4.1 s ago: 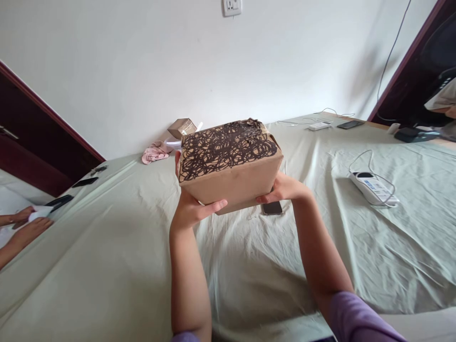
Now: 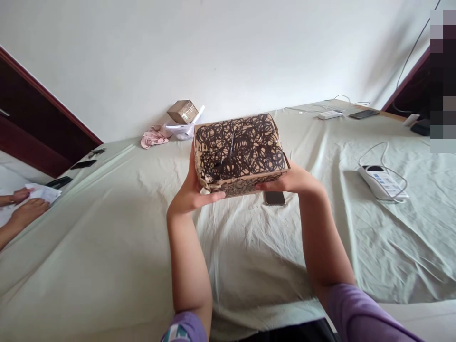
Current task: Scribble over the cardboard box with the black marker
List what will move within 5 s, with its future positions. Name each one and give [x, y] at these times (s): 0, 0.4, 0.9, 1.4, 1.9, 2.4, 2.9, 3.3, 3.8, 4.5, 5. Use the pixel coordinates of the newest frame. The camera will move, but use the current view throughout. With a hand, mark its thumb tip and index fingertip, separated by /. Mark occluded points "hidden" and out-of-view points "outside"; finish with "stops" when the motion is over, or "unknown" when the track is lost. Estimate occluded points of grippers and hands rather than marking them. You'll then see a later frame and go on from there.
scribbled cardboard box: [239, 155] [236, 157] [236, 158] [208, 163] [203, 164] [205, 165] [204, 166] [225, 179] [216, 180] stops
black marker: hidden hidden hidden [248, 177] [256, 170] [255, 175] [260, 170] [282, 157] [252, 184] [239, 182] [246, 176]
left hand: [223, 199]/[204, 143] [218, 186]/[203, 141] [222, 187]/[203, 136] [210, 171]/[168, 136] [203, 169]/[167, 137] [206, 170]/[169, 138] [207, 169]/[171, 135] [216, 169]/[197, 153] [205, 165]/[200, 163] [203, 166]/[199, 164] [201, 165]/[195, 160]

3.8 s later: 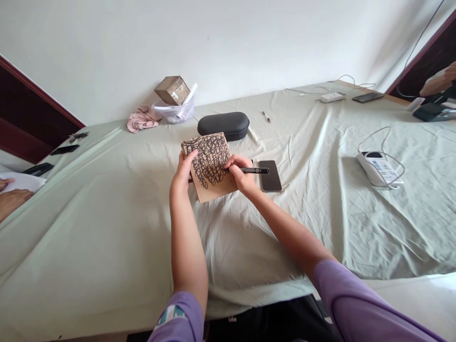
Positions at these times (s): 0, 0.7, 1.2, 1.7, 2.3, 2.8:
scribbled cardboard box: [211, 166] [210, 166] [209, 164] [220, 159] [227, 162] [227, 162]
black marker: [249, 170] [235, 168] [243, 161] [253, 164] [274, 155] [302, 151]
black marker cap: [245, 163] [245, 163] [247, 162] [248, 162] [246, 133] hidden
left hand: [198, 150]/[193, 148] [196, 150]/[192, 149] [194, 150]/[187, 144] [215, 173]/[190, 134] [218, 141]/[214, 127] [216, 142]/[214, 141]
right hand: [229, 165]/[227, 169] [222, 172]/[229, 177] [226, 153]/[227, 158] [253, 168]/[247, 164] [247, 149]/[250, 151] [274, 133]/[279, 141]

